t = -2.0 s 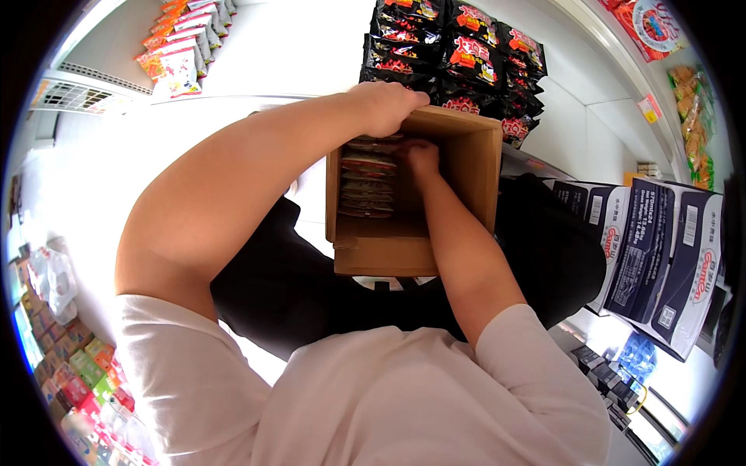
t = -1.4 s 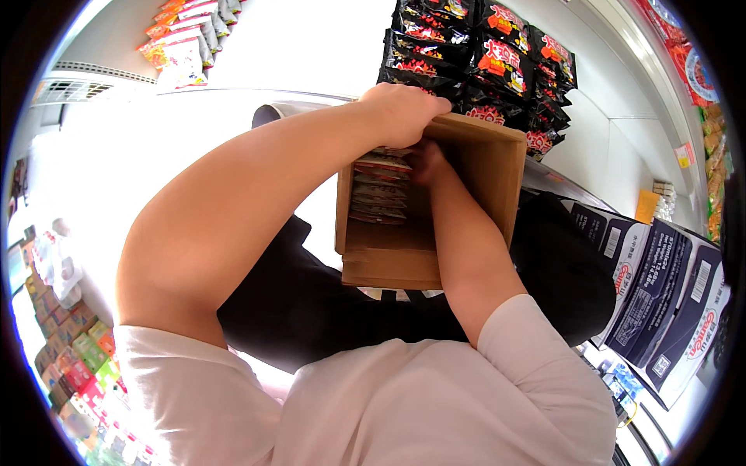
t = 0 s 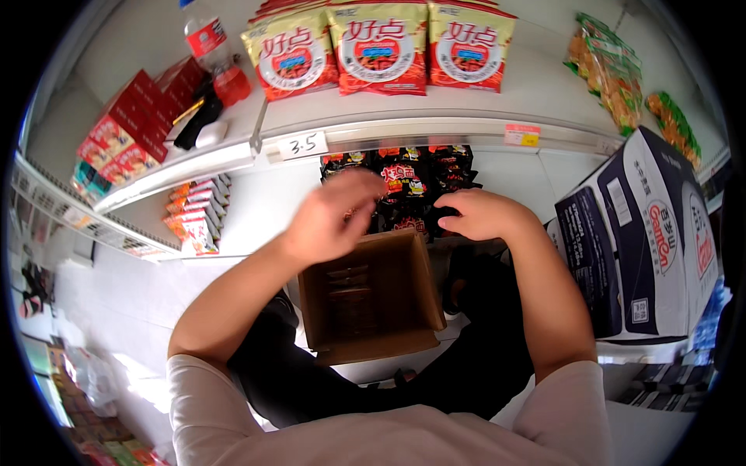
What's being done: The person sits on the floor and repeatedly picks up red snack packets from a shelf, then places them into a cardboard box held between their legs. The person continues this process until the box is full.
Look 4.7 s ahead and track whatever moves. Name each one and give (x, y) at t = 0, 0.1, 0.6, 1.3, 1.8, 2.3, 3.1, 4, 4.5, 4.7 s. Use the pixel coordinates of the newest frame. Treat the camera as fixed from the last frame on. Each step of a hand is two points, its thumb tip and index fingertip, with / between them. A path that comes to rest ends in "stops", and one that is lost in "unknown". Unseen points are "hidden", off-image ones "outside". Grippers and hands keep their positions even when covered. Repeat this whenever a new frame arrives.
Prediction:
red and gold snack packet: (379, 49) (379, 49) (373, 49) (351, 190) (357, 213) (360, 221) (364, 293) (395, 299) (395, 324) (398, 323)
left hand: (364, 202)/(379, 188) (352, 137)/(364, 115) (341, 16)/(331, 2) (305, 154)/(306, 148) (319, 190)/(326, 187) (311, 185)/(316, 193) (368, 232)/(378, 229) (382, 298)/(374, 295) (381, 327)/(387, 325) (389, 328)/(393, 325)
right hand: (443, 222)/(441, 206) (439, 228)/(437, 213) (427, 239)/(426, 227) (421, 176)/(395, 179) (389, 216)/(382, 204) (392, 206)/(385, 204) (387, 270)/(389, 266) (394, 236)/(402, 235) stops

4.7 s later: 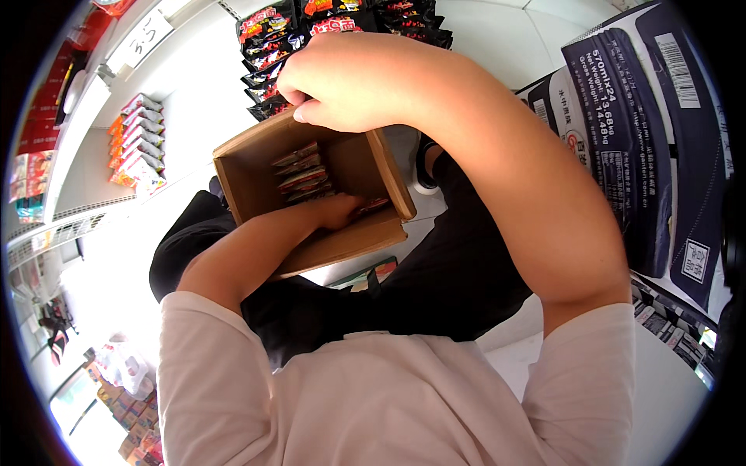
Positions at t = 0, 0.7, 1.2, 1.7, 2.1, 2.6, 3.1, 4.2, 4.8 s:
red and gold snack packet: hidden hidden hidden hidden hidden hidden (219, 93) (291, 90) (328, 148)
left hand: (358, 215)/(363, 210) (365, 212)/(380, 202) (377, 208)/(385, 202) (240, 1)/outside unknown
right hand: (307, 109)/(321, 103) (325, 115)/(338, 104) (338, 109)/(348, 98) (364, 80)/(369, 67) (367, 87)/(368, 71) (350, 80)/(350, 68) (247, 74)/(248, 53) (301, 35)/(298, 52) (307, 80)/(332, 74)

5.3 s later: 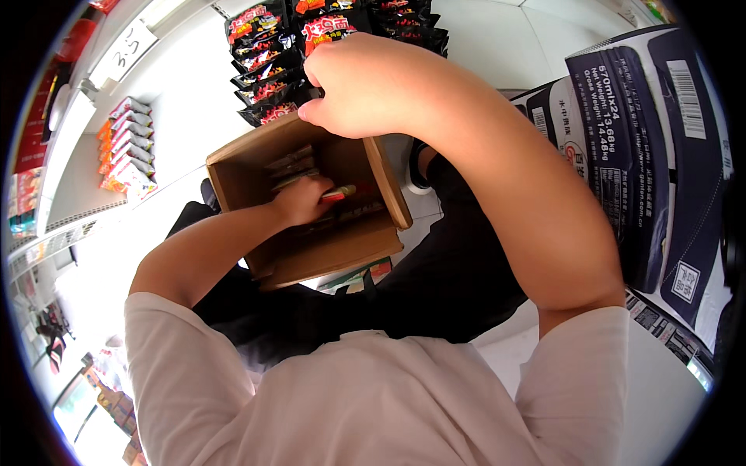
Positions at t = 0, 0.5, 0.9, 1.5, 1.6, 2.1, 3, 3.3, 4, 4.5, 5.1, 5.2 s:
red and gold snack packet: (339, 193) (370, 198) (367, 198) (355, 203) stops
red and gold snack packet: hidden hidden hidden hidden hidden hidden hidden hidden (259, 124) (276, 117) (272, 112) (265, 107)
left hand: (330, 202)/(329, 192) (364, 204)/(360, 201) (363, 197)/(354, 196) (283, 174)/(289, 161) (252, 161)/(260, 144) (206, 165)/(210, 139) (207, 162)/(208, 131) (165, 120)/(166, 56) (161, 98)/(178, 100) (170, 94)/(189, 100) (185, 101)/(215, 83) (179, 104)/(210, 86)
right hand: (311, 110)/(338, 95) (314, 118)/(339, 101) (326, 116)/(347, 100) (345, 118)/(356, 95) (349, 111)/(360, 90) outside unknown

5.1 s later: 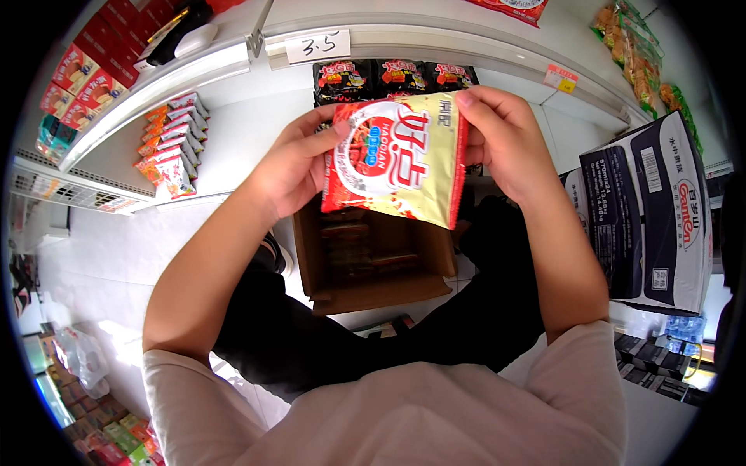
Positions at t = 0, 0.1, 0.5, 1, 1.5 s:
red and gold snack packet: (394, 157) (379, 151) (354, 186) (381, 233) (388, 260)
left hand: (346, 117)/(355, 115) (333, 116)/(346, 116) (335, 152)/(349, 158) (332, 185)/(332, 170) (354, 212)/(342, 204)
right hand: (460, 97)/(447, 100) (457, 102)/(447, 84) (399, 193)/(385, 180) (395, 223)/(395, 224) (398, 253)/(395, 252)

